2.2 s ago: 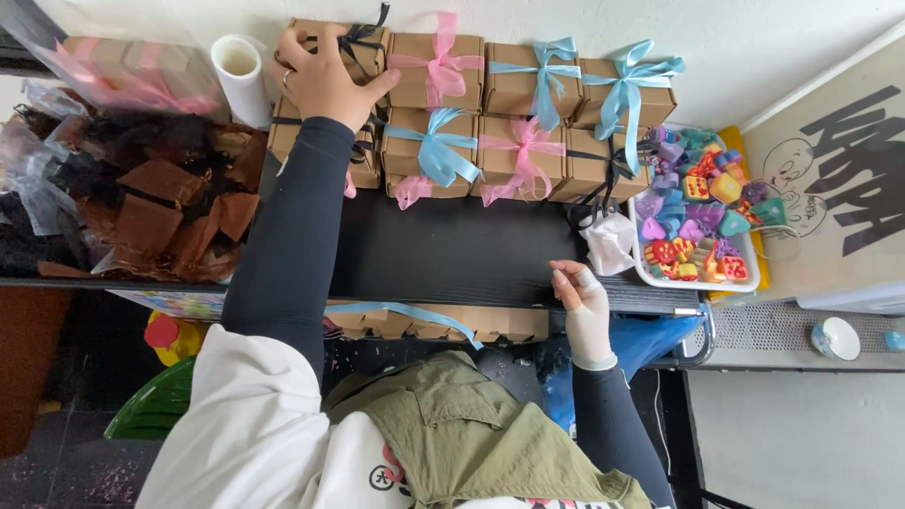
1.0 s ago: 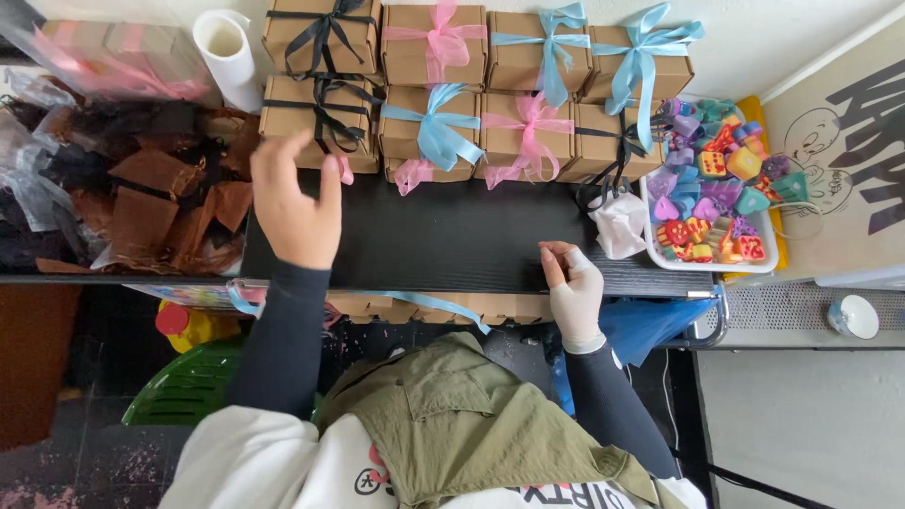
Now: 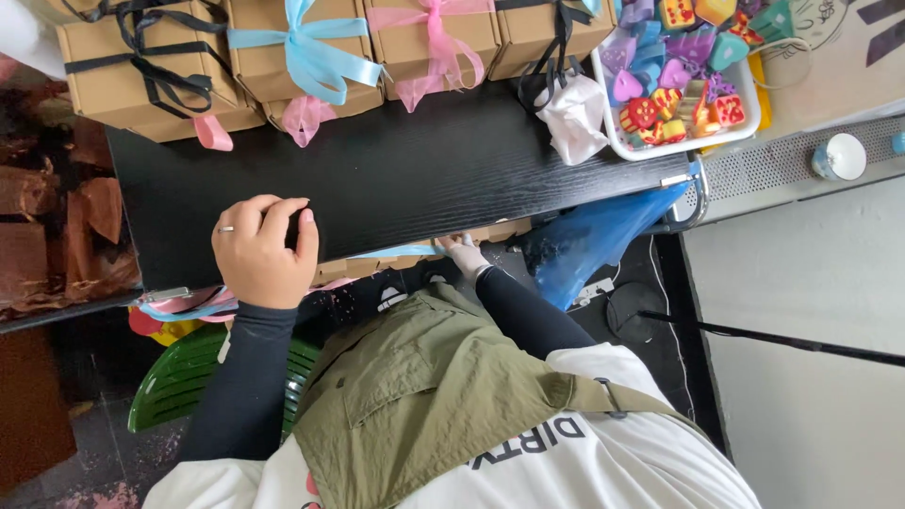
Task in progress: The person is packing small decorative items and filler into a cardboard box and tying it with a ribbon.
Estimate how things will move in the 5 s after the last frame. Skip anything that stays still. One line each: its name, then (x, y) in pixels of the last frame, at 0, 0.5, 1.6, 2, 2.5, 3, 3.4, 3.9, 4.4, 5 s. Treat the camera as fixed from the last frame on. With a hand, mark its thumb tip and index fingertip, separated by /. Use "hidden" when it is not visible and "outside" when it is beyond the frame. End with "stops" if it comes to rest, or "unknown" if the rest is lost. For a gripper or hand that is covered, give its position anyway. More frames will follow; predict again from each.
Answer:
open cardboard box: (474, 238) (474, 239) (528, 247) (512, 265) (383, 135) (392, 131) stops
bunch of dark shredded paper filler: hidden hidden hidden hidden hidden hidden (512, 278) (509, 262) (512, 258) (518, 259)
blue plastic bag: (591, 240) (591, 240) (591, 240) (591, 240) (591, 240) (600, 252) (612, 260) (615, 248) (620, 247) (629, 247)
left hand: (306, 211)/(301, 206) (315, 197)/(310, 189) (425, 286)/(423, 279) (459, 286)/(477, 259) (344, 170)/(358, 146) (394, 270)/(402, 268) (508, 295)/(513, 276) (497, 277)/(500, 252) (500, 279)/(500, 246) (492, 271)/(494, 253)
right hand: (436, 234)/(436, 230) (455, 233)/(448, 241) (560, 248)/(548, 251) (536, 263)/(521, 269) (585, 230)/(571, 250) (551, 255)/(556, 255) (530, 232)/(518, 233) (511, 268)/(517, 245) (505, 271)/(521, 257) (530, 269)/(534, 237)

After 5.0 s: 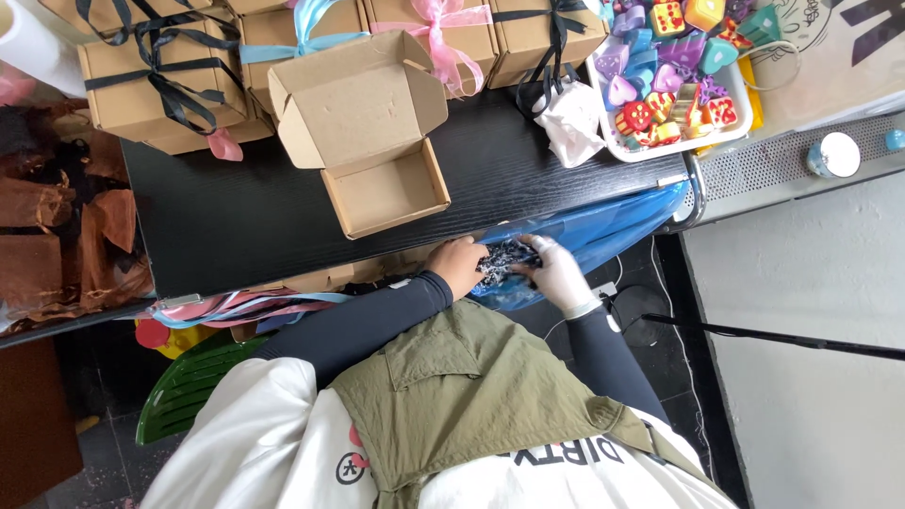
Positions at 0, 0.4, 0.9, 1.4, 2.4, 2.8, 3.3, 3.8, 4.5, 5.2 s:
bunch of dark shredded paper filler: (508, 260) (528, 251) (503, 251) (519, 251) (539, 251) (519, 250) (546, 251) (646, 248) (510, 278) hidden
left hand: (485, 274)/(485, 257) (481, 271)/(485, 247) (497, 274)/(498, 250) (508, 286)/(498, 247) (509, 286)/(514, 237) (502, 268)/(500, 256) (500, 268)/(496, 259) (491, 268)/(492, 261) (490, 220)/(529, 236) (420, 213)/(451, 191)
right hand: (522, 268)/(522, 237) (563, 229)/(562, 221) (494, 271)/(505, 228) (515, 254)/(537, 234) (584, 238)/(567, 238) (513, 269)/(524, 254) (569, 233)/(556, 238) (681, 210)/(658, 225) (520, 237)/(520, 251) (402, 233)/(382, 215)

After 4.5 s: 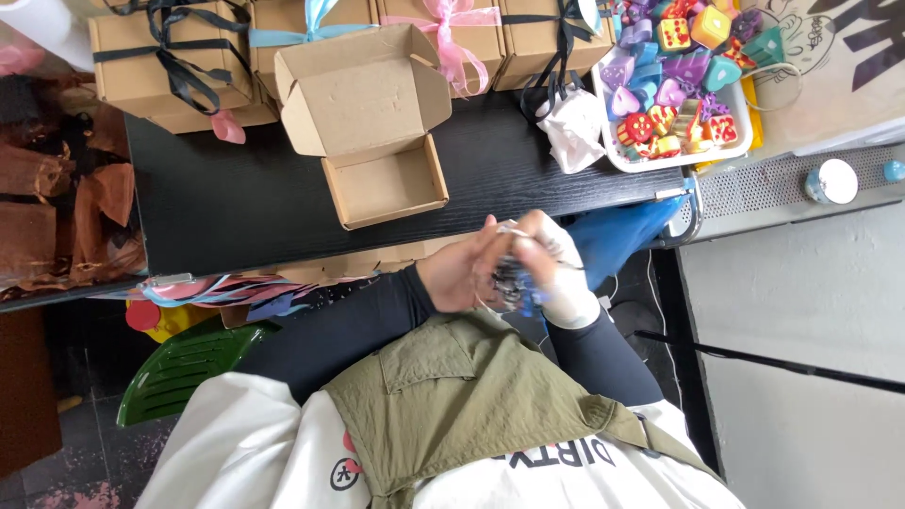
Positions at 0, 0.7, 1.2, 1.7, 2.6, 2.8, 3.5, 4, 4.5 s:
open cardboard box: (375, 143) (375, 143) (375, 143) (375, 143) (391, 165) (395, 165) (395, 167) (394, 164) (388, 163)
bunch of dark shredded paper filler: (512, 280) hidden hidden (331, 203) (372, 190) (378, 186) (388, 194) stops
left hand: (493, 223)/(531, 241) (426, 210)/(458, 190) (362, 187)/(413, 148) (305, 161)/(335, 176) (394, 259)/(377, 219) (407, 263)/(377, 227) (403, 228)/(375, 217) (405, 235)/(387, 203) (397, 249)/(373, 222)
right hand: (525, 240)/(523, 254) (407, 228)/(389, 209) (376, 323)/(342, 248) (395, 256)/(380, 197) (413, 249)/(415, 223) (409, 261)/(408, 209) (417, 254)/(422, 216) (417, 258)/(417, 211) (426, 245)/(435, 211)

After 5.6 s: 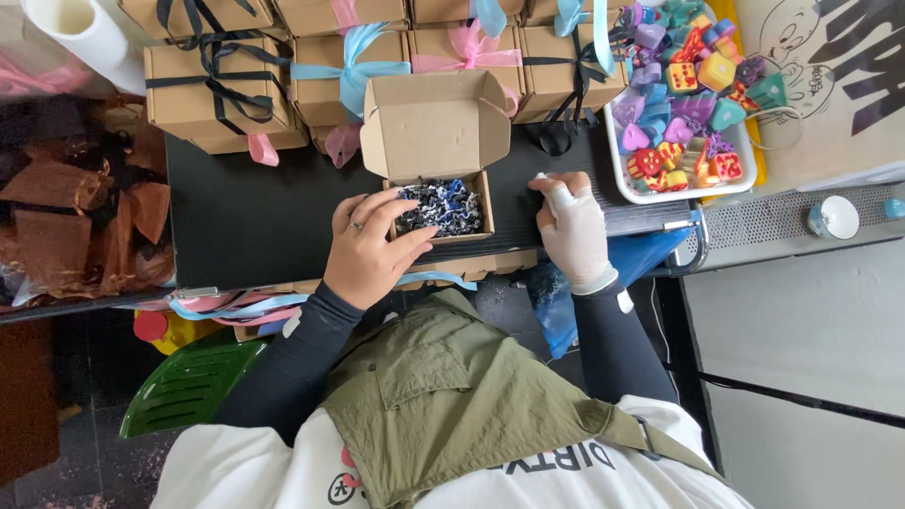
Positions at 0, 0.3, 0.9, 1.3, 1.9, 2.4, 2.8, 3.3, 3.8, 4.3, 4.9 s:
white wiping cloth: (549, 188) hidden hidden hidden (555, 240) (515, 278) (488, 237) (506, 240) (480, 260) (478, 297) hidden
light blue heart-shaped piece: hidden hidden hidden hidden (501, 288) (481, 283) (472, 267) (459, 260) (478, 285) (469, 270) (341, 221)
left hand: (429, 250)/(430, 231) (427, 251)/(408, 206) (424, 245)/(405, 205) (404, 226)/(394, 204) (484, 295)/(511, 264) (464, 294)/(461, 225) (466, 288)/(471, 237) (461, 278)/(445, 237) (482, 293)/(474, 262) (469, 293)/(474, 250) (363, 238)/(337, 208)
right hand: (548, 208)/(536, 185) (655, 161)/(644, 147) (654, 132)/(670, 131) (680, 137)/(697, 134) (527, 286)/(523, 229) (485, 298)/(483, 271) (478, 278)/(490, 272) (537, 225)/(538, 197) (510, 290)/(471, 247) (494, 271)/(453, 247) (661, 120)/(667, 114)

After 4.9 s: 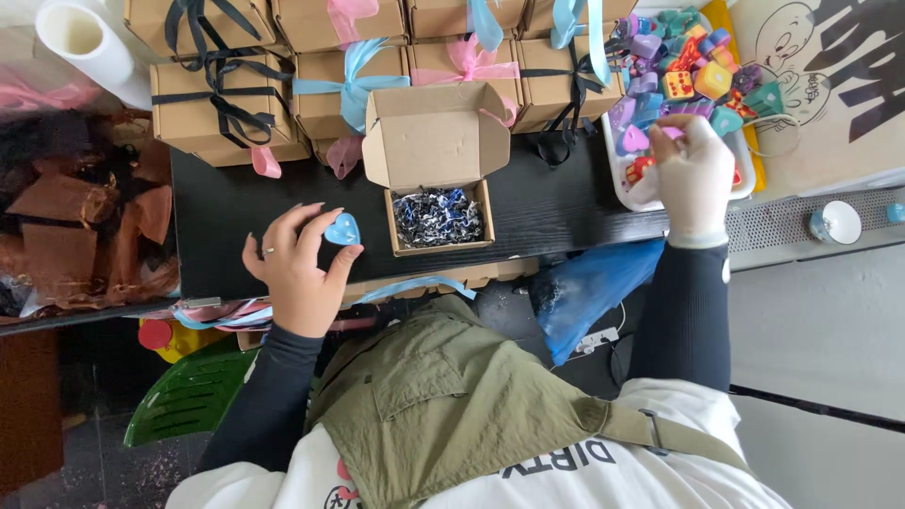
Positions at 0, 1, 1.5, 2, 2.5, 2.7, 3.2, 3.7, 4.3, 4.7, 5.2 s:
white wiping cloth: hidden (581, 217) (503, 272) (450, 270) (474, 244) (470, 281) (477, 253) (475, 307) (478, 288) (632, 198) hidden
blue heart-shaped piece: hidden (582, 178) (476, 256) (456, 299) (448, 264) (445, 254) (472, 273) (476, 295) (443, 273) (314, 227) (312, 233)
left hand: (362, 246)/(337, 215) (441, 258)/(438, 222) (471, 273)/(474, 217) (439, 292)/(423, 213) (436, 266)/(438, 227) (428, 261)/(441, 232) (459, 280)/(465, 258) (460, 300)/(482, 279) (443, 288)/(440, 256) (315, 238)/(300, 212) (321, 248)/(302, 226)
right hand: (653, 130)/(659, 124) (613, 154)/(601, 177) (525, 244)/(503, 251) (472, 299)/(442, 272) (464, 268)/(464, 254) (459, 280)/(465, 272) (506, 271)/(471, 225) (500, 296)/(464, 284) (479, 292)/(477, 304) (632, 157)/(644, 167) (688, 131)/(715, 116)

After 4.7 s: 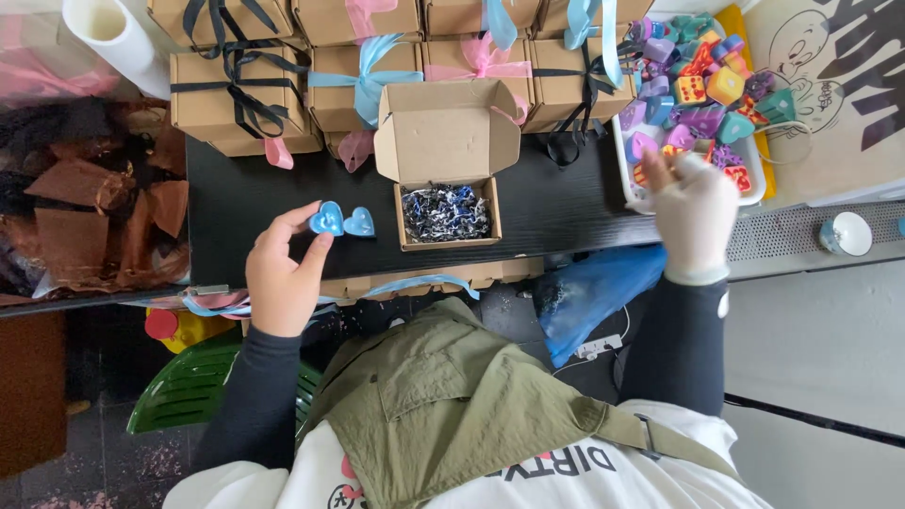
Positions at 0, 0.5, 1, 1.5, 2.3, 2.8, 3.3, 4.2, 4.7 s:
white wiping cloth: (643, 199) hidden hidden hidden (536, 237) (467, 265) (486, 291) (487, 300) (511, 282)
red and purple block with teal pattern: hidden hidden hidden (679, 131) (451, 273) (461, 287) (460, 283) (445, 284) (477, 294)
left hand: (326, 231)/(311, 205) (331, 242)/(313, 220) (338, 235)/(309, 203) (324, 223)/(302, 195) (458, 299)/(449, 221) (470, 305)/(438, 229) (457, 307)/(459, 229) (461, 308)/(440, 239) (476, 311)/(478, 265)
right hand: (644, 158)/(656, 169) (701, 134)/(729, 119) (706, 140)/(733, 133) (698, 153)/(701, 127) (507, 307)/(566, 229) (472, 320)/(458, 236) (467, 294)/(471, 272) (489, 347)/(491, 342) (502, 312)/(460, 258)

